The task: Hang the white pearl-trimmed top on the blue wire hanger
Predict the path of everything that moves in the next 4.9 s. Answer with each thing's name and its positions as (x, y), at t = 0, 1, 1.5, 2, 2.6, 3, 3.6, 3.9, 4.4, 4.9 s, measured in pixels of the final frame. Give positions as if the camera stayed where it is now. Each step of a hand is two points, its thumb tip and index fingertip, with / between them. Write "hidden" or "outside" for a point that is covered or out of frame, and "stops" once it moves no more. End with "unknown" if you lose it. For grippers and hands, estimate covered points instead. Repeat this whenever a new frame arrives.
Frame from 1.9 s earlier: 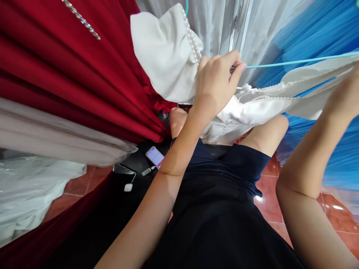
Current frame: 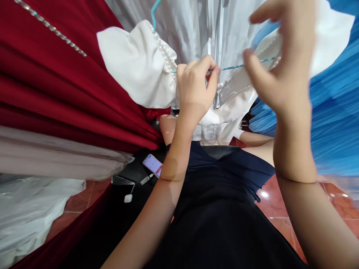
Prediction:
white pearl-trimmed top: (224, 116) (208, 116) (205, 106) (205, 113) (221, 112) (224, 113) (218, 114) (212, 119) (201, 128) (203, 127)
blue wire hanger: (222, 41) (214, 26) (216, 16) (211, 18) (207, 20) (207, 19) (221, 22) (220, 18) (235, 13) (237, 13)
left hand: (218, 69)/(215, 80) (170, 46)/(148, 15) (94, 23)/(76, 4) (170, 69)/(164, 54) (200, 82)/(211, 75) (199, 82)/(211, 75) (204, 81)/(210, 74) (203, 89)/(212, 73) (115, 65)/(113, 64) (169, 25)/outside
right hand: (234, 62)/(235, 40) (217, 66)/(222, 81) (222, 64)/(227, 78) (217, 65)/(222, 78) (263, 58)/(265, 34) (288, 32)/(280, 11) (238, 86)/(234, 69) (230, 77)/(224, 74) (236, 69)/(233, 65) (236, 73)/(231, 70)

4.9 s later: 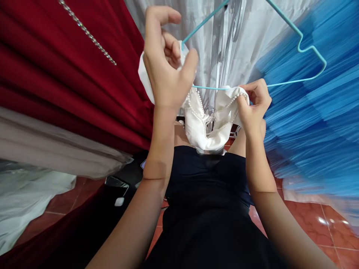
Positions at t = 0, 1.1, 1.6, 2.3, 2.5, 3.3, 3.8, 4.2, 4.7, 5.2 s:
white pearl-trimmed top: (206, 134) (222, 118) (226, 122) (236, 119) (239, 124) (203, 116) (202, 117) stops
blue wire hanger: (244, 46) (240, 48) (237, 46) (230, 46) (235, 47) (233, 49) (229, 53) (226, 54) (224, 57) (224, 59)
left hand: (191, 51)/(191, 30) (214, 89)/(221, 92) (210, 91)/(222, 93) (216, 88)/(224, 90) (222, 87)/(226, 90) (133, 174)/(116, 174) (142, 178)/(126, 178) (132, 183)/(116, 187) (127, 187)/(119, 190) (127, 188)/(120, 190)
right hand: (240, 91)/(236, 87) (335, 62)/(347, 44) (324, 52)/(345, 30) (297, 52)/(302, 51) (298, 64)/(299, 54) (229, 85)/(228, 91) stops

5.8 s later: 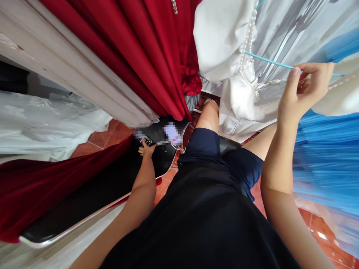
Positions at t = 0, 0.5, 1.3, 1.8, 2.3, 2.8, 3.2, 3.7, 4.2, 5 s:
white pearl-trimmed top: (244, 97) (244, 99) (258, 102) (249, 101) (273, 113) (282, 108) (284, 107) (288, 114) (268, 105) (254, 106)
blue wire hanger: (309, 34) (314, 29) (341, 18) (334, 13) (338, 19) (325, 23) (318, 20) (339, 16) (332, 11) (342, 15)
left hand: (153, 144)/(147, 144) (161, 135)/(151, 131) (251, 14)/outside (194, 40)/(197, 41) (284, 76)/(295, 70) (277, 77)/(286, 73) (270, 77)/(282, 72) (275, 76)/(286, 74) (263, 87)/(278, 71) outside
right hand: (300, 67)/(290, 72) (300, 66)/(290, 72) (300, 69)/(289, 75) (297, 66)/(288, 75) (298, 75)/(290, 75) (351, 72)/outside outside outside (300, 82)/(290, 82) (305, 80)/(296, 83)

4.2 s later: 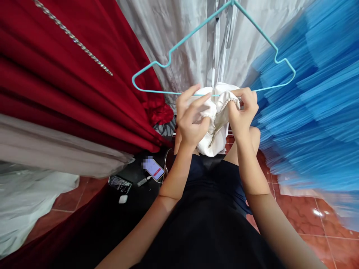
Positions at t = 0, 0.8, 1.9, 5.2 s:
white pearl-trimmed top: (216, 123) (201, 130) (218, 126) (200, 119)
blue wire hanger: (223, 56) (232, 56) (229, 61) (221, 65)
left hand: (203, 112)/(207, 99) (190, 52)/(181, 43) (212, 96)/(219, 97) unknown
right hand: (233, 100)/(227, 101) (234, 98)/(229, 101) (269, 69)/(273, 53) (217, 93)/(219, 97)

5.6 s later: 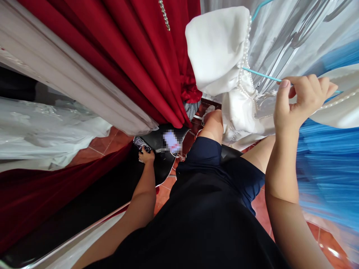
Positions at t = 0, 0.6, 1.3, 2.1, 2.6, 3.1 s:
white pearl-trimmed top: (244, 108) (244, 109) (244, 108) (255, 112) (255, 111) (283, 113)
blue wire hanger: (309, 43) (307, 45) (311, 38) (341, 30) (315, 28) (318, 31)
left hand: (150, 149)/(145, 149) (149, 148)/(143, 148) (197, 129)/(196, 124) (227, 20)/(236, 9) (238, 72)/(230, 62) (264, 63)/(262, 69)
right hand: (289, 80)/(278, 88) (288, 80)/(278, 88) (288, 80)/(277, 87) (289, 83)/(279, 88) (283, 80)/(271, 84) (337, 94)/(350, 77)

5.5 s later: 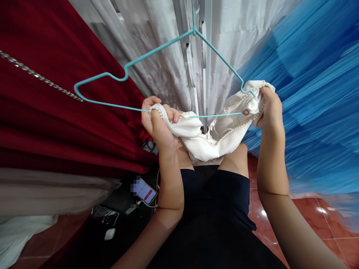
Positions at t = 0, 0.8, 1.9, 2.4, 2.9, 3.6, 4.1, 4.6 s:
white pearl-trimmed top: (210, 138) (198, 138) (198, 140) (211, 136) (215, 132) (208, 135) (205, 138) (197, 133)
blue wire hanger: (188, 81) (194, 76) (214, 75) (210, 74) (208, 75) (207, 74) (207, 74) (205, 76)
left hand: (161, 101)/(159, 104) (166, 104)/(169, 105) (196, 105)/(202, 108) (202, 110)/(205, 115) (201, 110)/(203, 117) (202, 108)/(203, 114) (199, 112)/(204, 111) (136, 98)/(136, 81)
right hand: (255, 84)/(250, 91) (208, 110)/(209, 117) (217, 112)/(223, 118) (273, 109)/(287, 106) (296, 82)/(302, 75) (227, 97)/(223, 91) (203, 108)/(207, 118) (198, 110)/(203, 113)

